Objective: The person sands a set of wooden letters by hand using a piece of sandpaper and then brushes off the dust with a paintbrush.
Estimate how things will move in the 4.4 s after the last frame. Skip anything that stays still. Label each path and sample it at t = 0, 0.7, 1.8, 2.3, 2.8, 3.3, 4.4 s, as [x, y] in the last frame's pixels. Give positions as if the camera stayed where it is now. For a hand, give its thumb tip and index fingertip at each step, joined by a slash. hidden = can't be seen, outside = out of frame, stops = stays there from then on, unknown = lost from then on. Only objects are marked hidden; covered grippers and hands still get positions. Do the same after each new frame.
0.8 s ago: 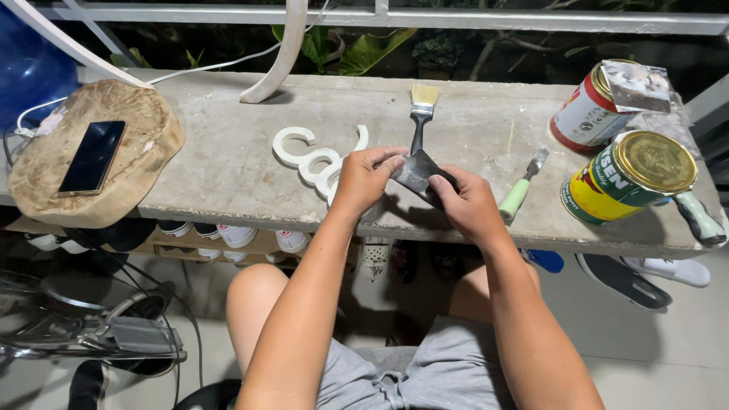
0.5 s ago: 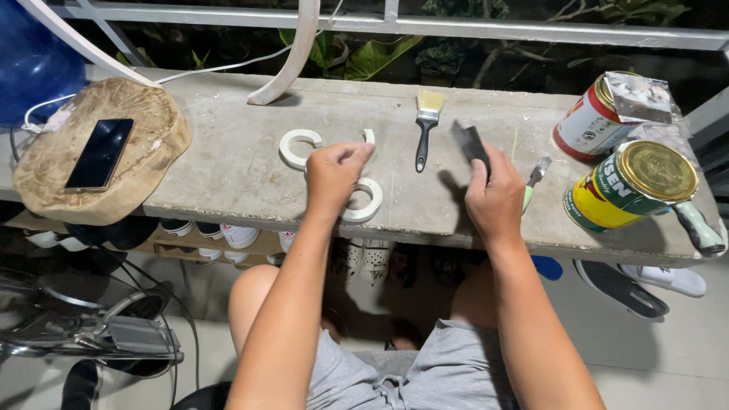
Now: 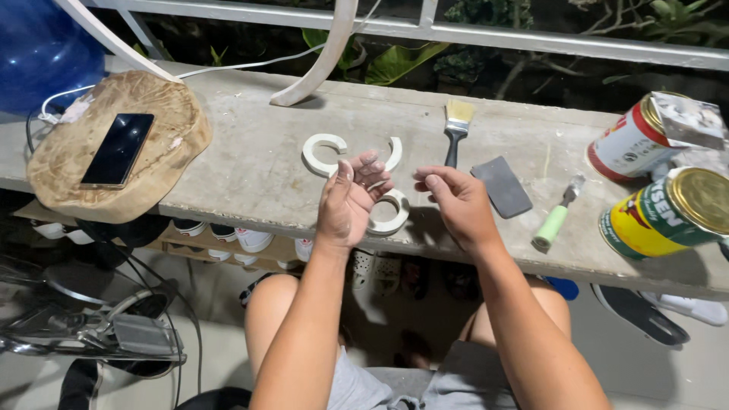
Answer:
white curly wooden letter: [353, 174] [353, 174] [354, 174] [295, 131] [282, 138] [296, 144] [350, 170]
black-handled paintbrush: [456, 136] [456, 136] [455, 134] [456, 127] [385, 199] [455, 143] [467, 206]
left hand: [342, 163]/[370, 155] [337, 174]/[388, 159] [404, 218]/[395, 186] [360, 178]/[329, 139] [335, 179]/[294, 142] [343, 186]/[307, 149] [402, 223]/[383, 178]
right hand: [428, 178]/[417, 170] [408, 164]/[399, 172] [447, 163]/[452, 142] [480, 153]/[481, 134] [409, 168]/[409, 173] [470, 130]/[465, 135] [478, 170]/[476, 172]

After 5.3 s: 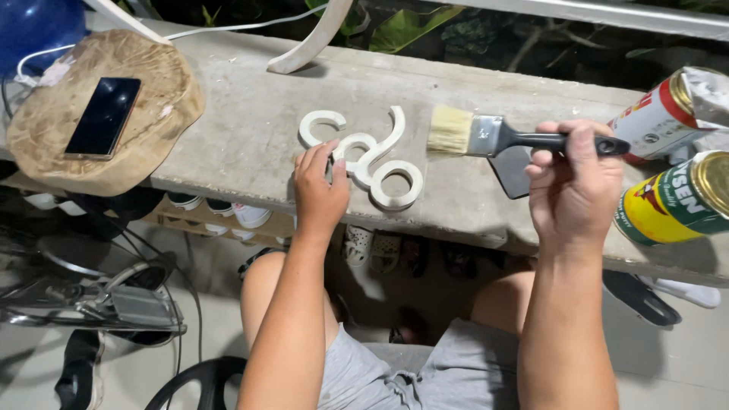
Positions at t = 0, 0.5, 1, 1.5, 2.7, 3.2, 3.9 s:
black-handled paintbrush: [511, 137] [456, 141] [442, 118] [367, 111] [459, 111] [467, 121] [404, 148]
left hand: [340, 162]/[338, 144] [348, 176]/[347, 162] [375, 186]/[342, 164] [374, 187]/[341, 165] [380, 183]/[336, 163] [380, 185]/[333, 156] [378, 187]/[342, 163]
right hand: [569, 130]/[554, 134] [491, 122]/[495, 127] [445, 118]/[442, 116] [370, 105]/[370, 99] [458, 110]/[456, 107] [465, 122]/[460, 116] [433, 141]/[430, 131]

